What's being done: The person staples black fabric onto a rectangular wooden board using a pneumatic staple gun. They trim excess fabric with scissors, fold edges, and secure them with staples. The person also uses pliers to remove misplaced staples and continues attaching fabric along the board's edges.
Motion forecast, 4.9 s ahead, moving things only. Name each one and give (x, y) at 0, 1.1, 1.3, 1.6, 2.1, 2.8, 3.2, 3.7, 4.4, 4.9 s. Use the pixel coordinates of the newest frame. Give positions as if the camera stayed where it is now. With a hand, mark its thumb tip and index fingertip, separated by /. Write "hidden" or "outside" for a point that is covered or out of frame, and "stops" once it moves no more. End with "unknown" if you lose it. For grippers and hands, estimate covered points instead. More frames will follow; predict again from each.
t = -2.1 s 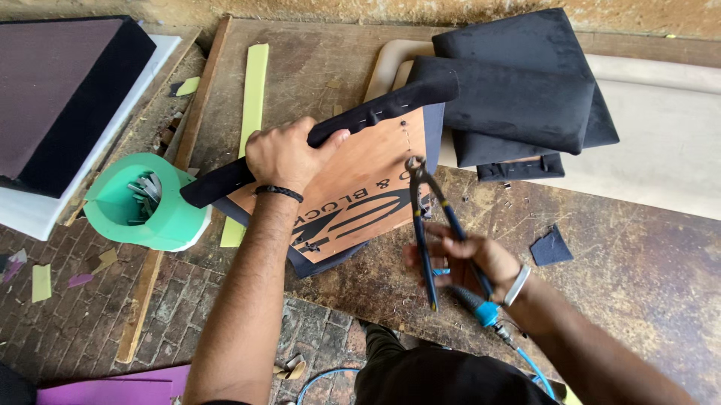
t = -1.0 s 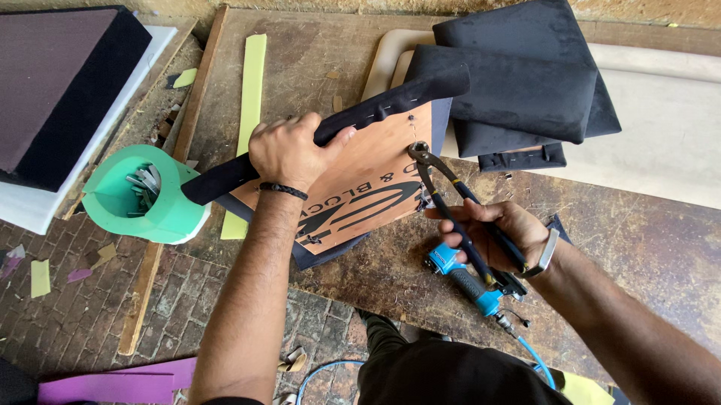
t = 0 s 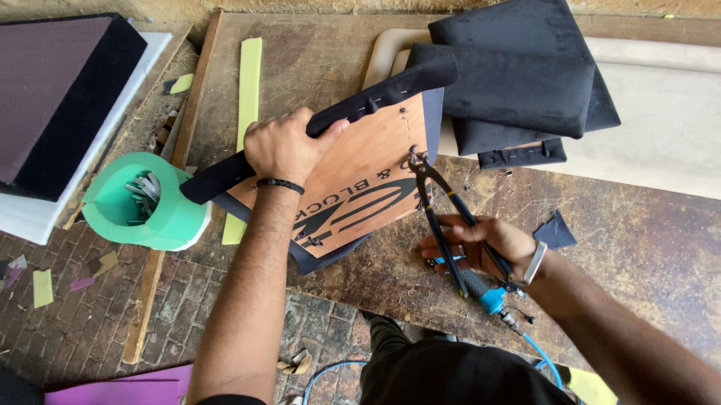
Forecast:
black-handled pincer pliers: (447, 214) (436, 205) (429, 212) (442, 206) (454, 206) (443, 205) (451, 233) (449, 240) (451, 234) (418, 296)
right hand: (455, 227)/(431, 221) (431, 226)/(420, 216) (425, 236)/(414, 218) (447, 213)/(419, 210) (461, 201)/(428, 207) (442, 226)/(424, 215) (455, 249)/(437, 236) (455, 245)/(434, 239) (449, 237)/(432, 234) (438, 310)/(418, 292)

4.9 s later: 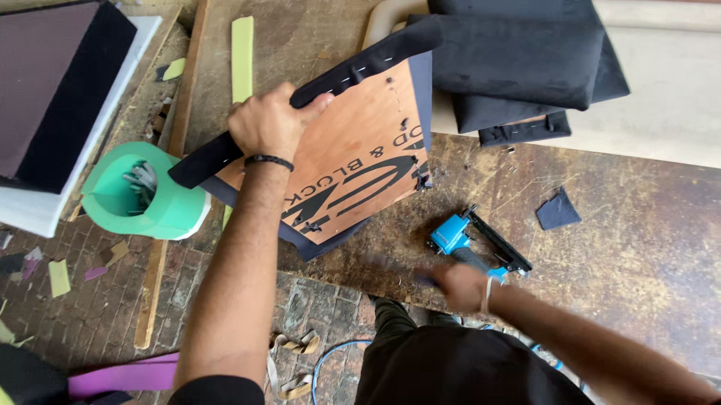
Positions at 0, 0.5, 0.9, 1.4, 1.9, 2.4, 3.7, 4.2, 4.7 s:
wooden board with black fabric: (335, 143) (337, 144) (339, 141) (338, 142) (339, 141) (338, 140) (295, 167) stops
black-handled pincer pliers: (419, 273) (447, 213) (455, 207) (455, 205) (440, 205) (421, 221) (304, 276) (292, 276) (299, 267)
left hand: (331, 100)/(289, 107) (331, 102)/(289, 110) (330, 104)/(290, 113) (331, 104)/(291, 114) (332, 103)/(292, 116) (334, 103)/(290, 114) (231, 164)/(235, 145) (239, 156)/(237, 139) (240, 154)/(240, 137)
right hand: (440, 286)/(419, 269) (458, 219)/(430, 212) (463, 200)/(436, 203) (460, 199)/(437, 204) (436, 216)/(425, 211) (408, 242)/(397, 238) (297, 300)/(293, 264) (291, 286)/(286, 263) (295, 281)/(294, 254)

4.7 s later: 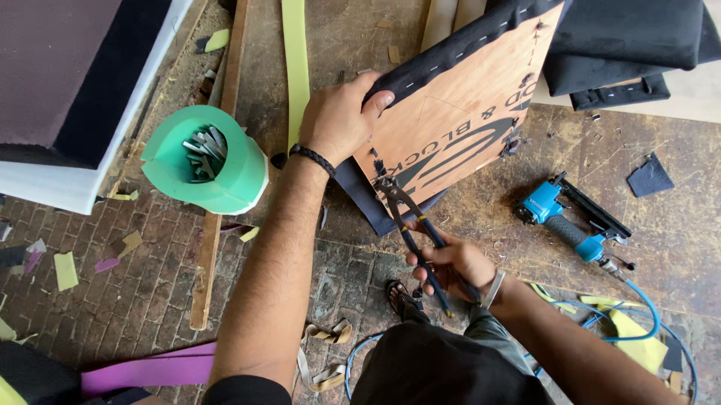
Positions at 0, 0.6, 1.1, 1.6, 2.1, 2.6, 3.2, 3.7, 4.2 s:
black-handled pincer pliers: (420, 236) (444, 236) (450, 262) (454, 267) (444, 256) (427, 254) (411, 269) (474, 300) (468, 249)
left hand: (389, 94)/(382, 77) (389, 94)/(379, 74) (389, 89)/(379, 68) (389, 88)/(378, 67) (389, 87)/(378, 67) (390, 87)/(379, 68) (400, 91)/(387, 75) (406, 97)/(390, 80) (404, 99)/(389, 81)
right hand: (425, 249)/(406, 224) (478, 250)/(444, 222) (454, 288)/(438, 255) (452, 281)/(438, 260) (441, 267)/(436, 245) (421, 273)/(410, 266) (400, 278)/(393, 266) (464, 318)/(464, 309) (475, 261)/(459, 245)

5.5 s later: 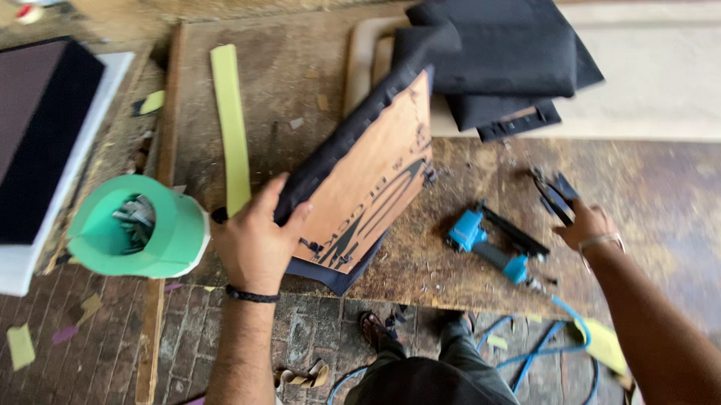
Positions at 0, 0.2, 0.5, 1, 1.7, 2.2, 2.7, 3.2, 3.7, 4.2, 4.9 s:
wooden board with black fabric: (360, 180) (376, 173) (397, 188) (344, 133) (341, 166) (354, 172) (355, 165) (359, 156) (359, 165) (365, 179) (375, 172)
left hand: (309, 201)/(281, 173) (325, 217)/(302, 186) (348, 257)/(330, 211) (207, 234)/(209, 226) (320, 166)/(318, 128) (338, 120)/(335, 117) (340, 120)/(338, 119) (343, 121)/(343, 122) (343, 73)/(344, 78) (413, 92)/(427, 89) (421, 105)/(439, 55)
right hand: (551, 228)/(573, 201) (543, 205)/(559, 175) (418, 205)/(391, 175) (434, 82)/(440, 55) (430, 139)/(453, 85) (432, 64)/(401, 61) (414, 60)/(416, 65) (416, 38)/(402, 31) (428, 95)/(437, 81) (446, 76)/(435, 82) (459, 263)/(478, 218)

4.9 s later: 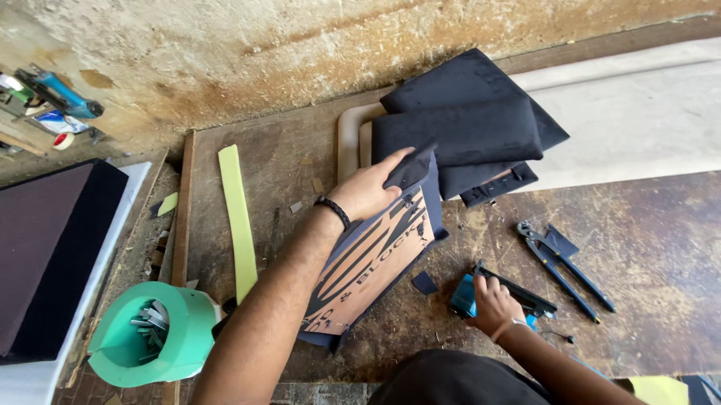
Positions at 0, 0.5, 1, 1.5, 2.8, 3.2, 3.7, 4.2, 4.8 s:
wooden board with black fabric: (368, 253) (372, 253) (376, 255) (373, 249) (326, 264) stops
blue pneumatic staple gun: (496, 299) (471, 256) (464, 217) (483, 239) (295, 258) (279, 243) (279, 255) (272, 257) (327, 243)
strip of metal staples: hidden hidden hidden hidden hidden hidden (191, 282) (232, 252) hidden
left hand: (401, 193)/(411, 148) (399, 196)/(414, 143) (403, 207)/(412, 143) (390, 212)/(393, 151) (284, 285)/(266, 250) (195, 281)/(198, 277) (189, 280)/(184, 273) (217, 259)/(219, 256) (255, 274)/(280, 273)
right hand: (469, 328)/(481, 279) (468, 277)/(471, 271) (450, 236)/(452, 212) (468, 252)/(469, 227) (298, 265)/(296, 256) (287, 240)/(283, 233) (285, 252)/(279, 246) (282, 259)/(272, 253) (337, 239)/(330, 233)

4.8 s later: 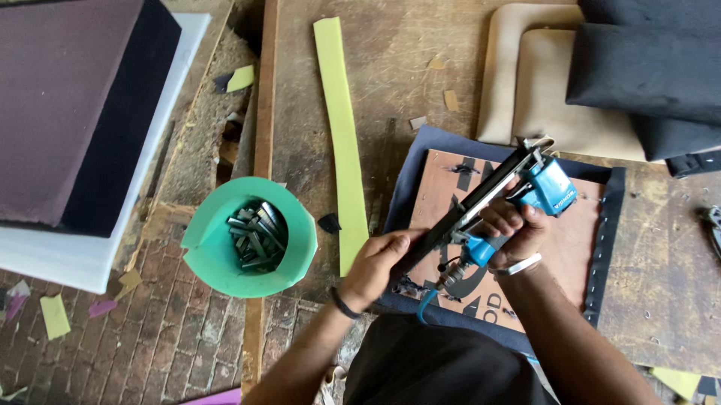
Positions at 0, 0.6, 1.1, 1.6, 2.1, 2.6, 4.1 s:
wooden board with black fabric: (507, 236) (507, 236) (487, 250) (549, 239) outside outside outside
blue pneumatic staple gun: (507, 208) (491, 200) (510, 253) (641, 279) outside outside (711, 317)
left hand: (407, 232)/(427, 231) (433, 187)/(453, 217) (400, 199)/(391, 205) (538, 155)/(514, 120) outside (608, 269)/(588, 266) outside
right hand: (523, 206)/(509, 194) (497, 201)/(472, 183) (501, 277)/(503, 240) (611, 299)/(634, 263) outside outside (648, 344)/(668, 310)

